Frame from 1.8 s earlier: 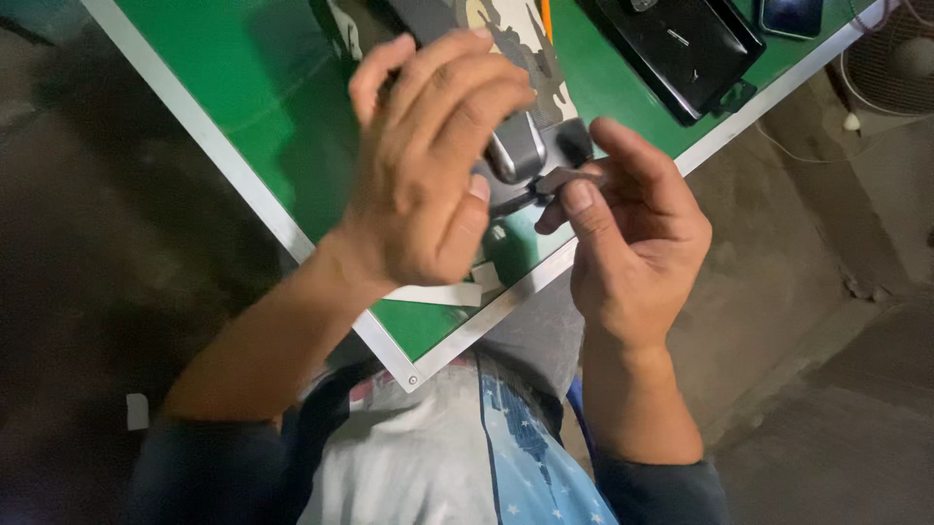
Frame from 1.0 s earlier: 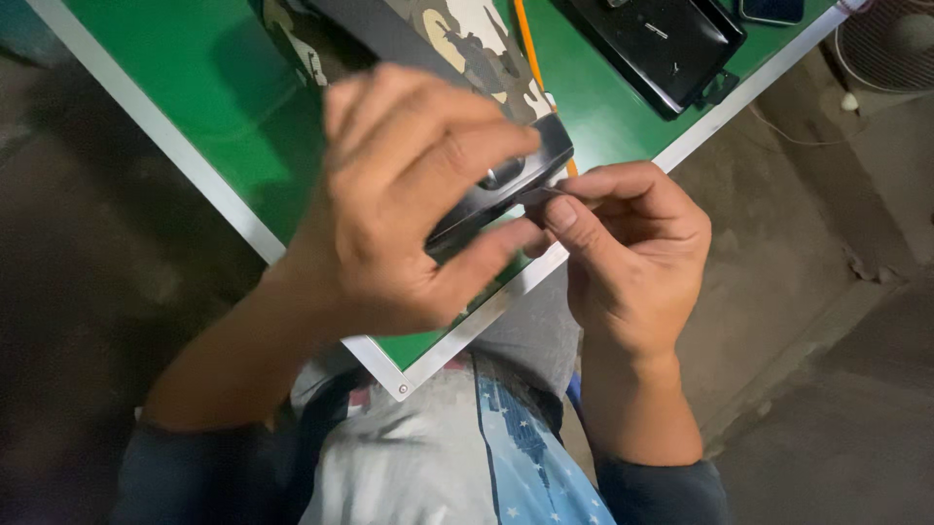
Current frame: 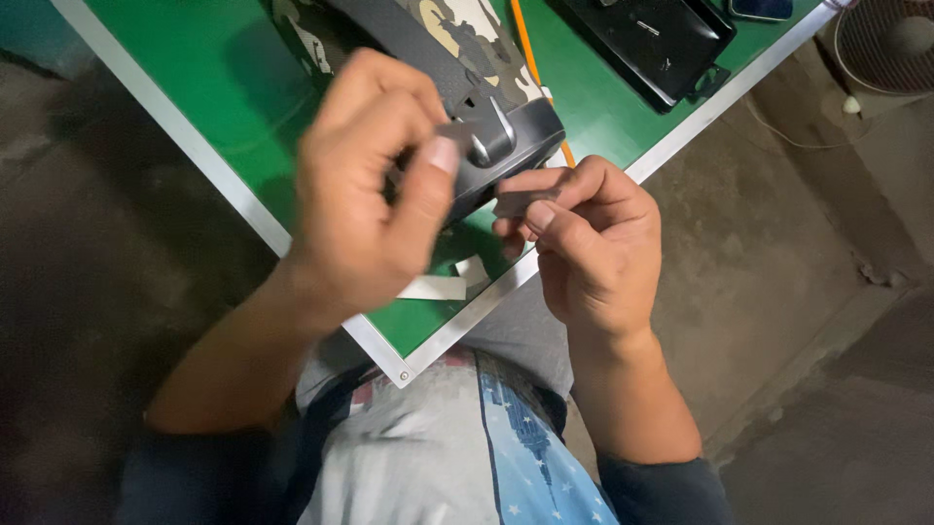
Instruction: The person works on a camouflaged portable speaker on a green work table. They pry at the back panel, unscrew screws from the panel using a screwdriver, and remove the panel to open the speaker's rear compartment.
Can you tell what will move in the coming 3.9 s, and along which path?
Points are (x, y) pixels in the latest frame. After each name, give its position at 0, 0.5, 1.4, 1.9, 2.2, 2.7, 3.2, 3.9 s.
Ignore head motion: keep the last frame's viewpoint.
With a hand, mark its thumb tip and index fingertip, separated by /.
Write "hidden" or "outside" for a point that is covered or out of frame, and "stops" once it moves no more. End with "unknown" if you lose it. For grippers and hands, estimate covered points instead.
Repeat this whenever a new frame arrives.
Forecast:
camouflage portable speaker: (430, 66) (430, 66) (408, 107) (409, 104) (408, 103) (422, 96) (405, 62) (421, 74)
small metal blade: (522, 203) (530, 193) (512, 177) (510, 177) (514, 175) (523, 178) (587, 153) (578, 122)
second small metal blade: (457, 137) (386, 100) hidden hidden hidden hidden hidden hidden
left hand: (435, 147)/(420, 168) (355, 86)/(352, 138) (460, 101)/(463, 101) (451, 92)/(460, 91) (448, 94)/(460, 88) (433, 98)/(452, 100) (516, 191)/(481, 122) (557, 185)/(487, 163)
right hand: (540, 212)/(558, 218) (541, 205)/(543, 158) (529, 189)/(538, 173) (526, 180)/(532, 180) (537, 180)/(544, 182) (544, 184)/(551, 182) (606, 158)/(623, 148) (598, 131)/(608, 123)

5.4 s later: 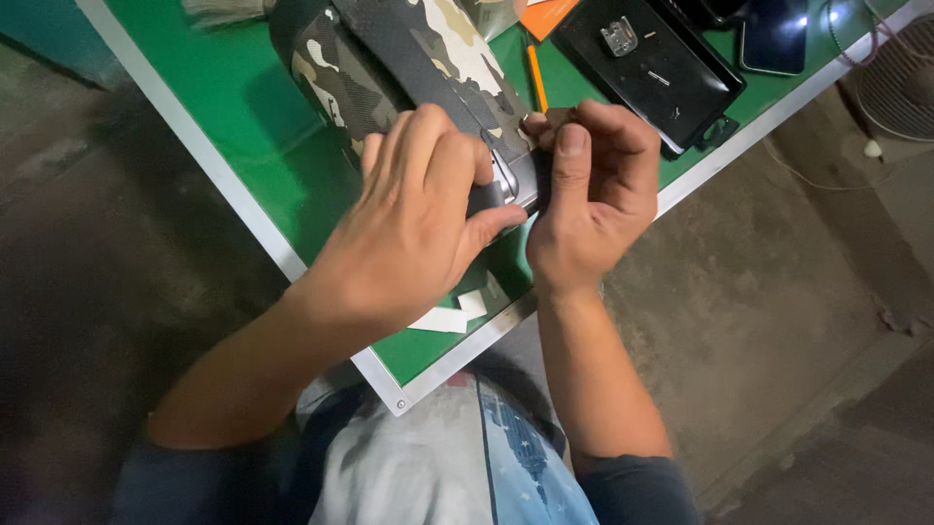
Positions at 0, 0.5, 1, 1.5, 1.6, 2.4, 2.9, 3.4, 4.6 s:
camouflage portable speaker: (409, 80) (398, 173) stops
small metal blade: (555, 122) (543, 183) (536, 185) (536, 215) (509, 247) (460, 290) (461, 310) hidden hidden
small black plastic cover: (486, 194) (421, 209) (279, 140) (304, 197) (345, 240) (341, 260) stops
white plastic blade case: (441, 319) (441, 319) (441, 319) (441, 319) (441, 319) (423, 314) (419, 316) (404, 317) (381, 331)
left hand: (513, 225)/(481, 171) (452, 232)/(413, 184) (299, 186)/(269, 131) (324, 234)/(268, 189) (374, 272)/(331, 253) (425, 339)/(425, 298) (423, 349)/(419, 294) (410, 348)/(396, 287) (352, 368)/(348, 329)
right hand: (570, 131)/(580, 119) (559, 203)/(569, 172) (548, 200)/(553, 180) (545, 229)/(554, 197) (519, 253)/(525, 232) (483, 289)/(483, 278) (475, 308)/(487, 294) (432, 332)/(428, 284) (399, 342)/(398, 299)

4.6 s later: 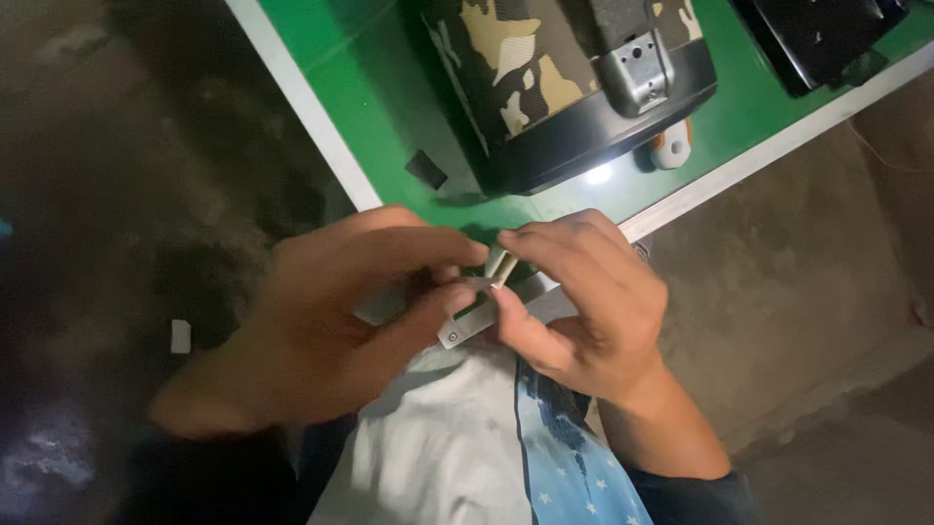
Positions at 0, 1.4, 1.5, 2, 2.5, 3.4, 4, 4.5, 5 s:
small black plastic cover: (426, 169) (426, 169) (426, 169) (426, 169) (426, 169) (426, 169) (426, 169) (426, 169) (465, 153)
white plastic blade case: (493, 265) (467, 248) (473, 254) (474, 247) (479, 258) (740, 192) hidden hidden hidden
small white case cap: (544, 243) (544, 243) (539, 237) (537, 273) (543, 272) (857, 195) hidden hidden hidden
left hand: (454, 300)/(467, 253) (456, 275)/(471, 218) (460, 276)/(476, 223) (446, 265)/(479, 212) (444, 283)/(480, 224) (494, 319)/(447, 207) (458, 197)/(453, 171) (452, 157)/(438, 109) (475, 173)/(466, 136)
right hand: (494, 283)/(516, 234) (525, 272)/(566, 220) (529, 258)/(555, 232) (524, 292)/(547, 246) (530, 292)/(553, 244) (798, 221)/(830, 218) outside outside (548, 261)/(541, 232)

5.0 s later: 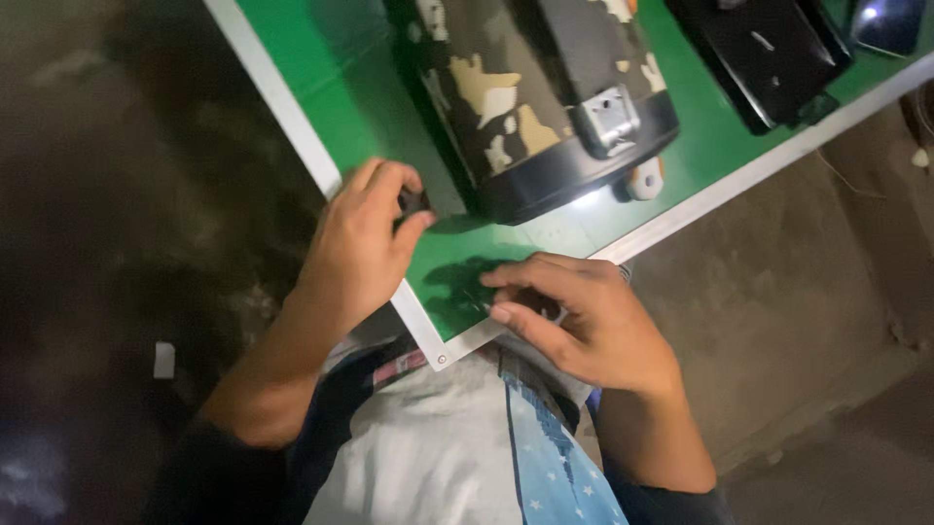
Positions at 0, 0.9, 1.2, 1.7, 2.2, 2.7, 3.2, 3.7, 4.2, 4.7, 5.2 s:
camouflage portable speaker: (533, 88) (533, 88) (533, 88) (533, 88) (533, 88) (575, 78) (582, 79) (615, 63) stops
small black plastic cover: (413, 203) hidden hidden (883, 83) (883, 83) (883, 83) (883, 83) (883, 83) (883, 83) (883, 83) hidden
orange and white screwdriver: (644, 178) (644, 178) (644, 178) (721, 124) outside outside outside hidden outside hidden hidden
left hand: (426, 220)/(412, 187) (463, 255)/(452, 222) (435, 219)/(431, 198) (452, 204)/(449, 191) (607, 123)/(654, 90) (604, 131)/(628, 132) (682, 197)/(707, 170) (689, 151)/(700, 70) (614, 143)/(610, 118) (657, 218)/(655, 178) (667, 186)/outside
right hand: (498, 307)/(489, 279) (780, 119)/(781, 124) (791, 25)/outside (643, 187)/(677, 158) outside outside outside outside outside outside outside

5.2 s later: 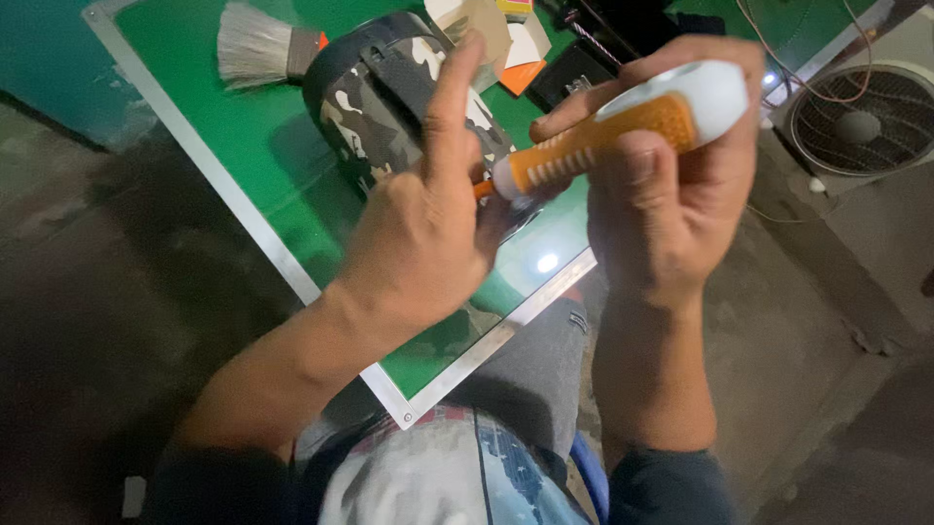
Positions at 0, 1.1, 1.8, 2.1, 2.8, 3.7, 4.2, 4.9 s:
camouflage portable speaker: (409, 124) (403, 146) (405, 145) (405, 147) (403, 151) (390, 143) (379, 144) (402, 142)
orange and white screwdriver: (584, 149) (608, 119) (603, 123) (595, 134) (567, 140) (560, 117) (548, 145) (608, 92)
left hand: (519, 201)/(453, 51) (476, 218)/(494, 204) (483, 219)/(493, 200) (484, 223)/(495, 200) (501, 226)/(501, 202) (509, 216)/(507, 198) (497, 227)/(507, 202) (444, 166)/(485, 143)
right hand: (649, 148)/(650, 91) (784, 72)/(716, 24) (757, 81)/(708, 42) (721, 98)/(679, 58) (577, 156)/(571, 119) (612, 86)/(595, 32) (543, 147)/(539, 88) (698, 53)/(692, 1)

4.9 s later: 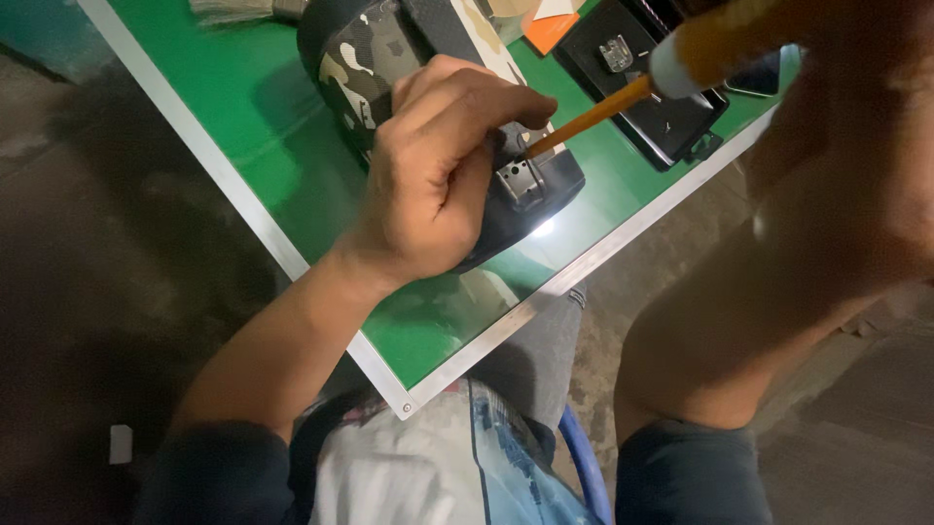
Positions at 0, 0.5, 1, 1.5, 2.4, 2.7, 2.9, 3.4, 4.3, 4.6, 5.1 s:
camouflage portable speaker: (435, 102) (440, 104) (448, 115) (448, 119) (491, 116) stops
orange and white screwdriver: (686, 61) (687, 65) (644, 83) (642, 76) (606, 40) (606, 66) (612, 39) (626, 52) outside (722, 32) (766, 11)
left hand: (478, 134)/(532, 112) (499, 163)/(542, 138) (537, 177)/(558, 147) (534, 175)/(556, 151) (631, 120)/(613, 21) (618, 132)/(617, 41) (594, 118)/(608, 22) (620, 144)/(618, 49) (600, 121)/(610, 20) (632, 159)/(639, 57) (615, 148)/(667, 56)
right hand: (834, 19)/outside (825, 38)/outside (711, 78)/(719, 20) (762, 34)/outside outside (772, 4)/outside outside outside outside (667, 14)/outside (770, 53)/outside

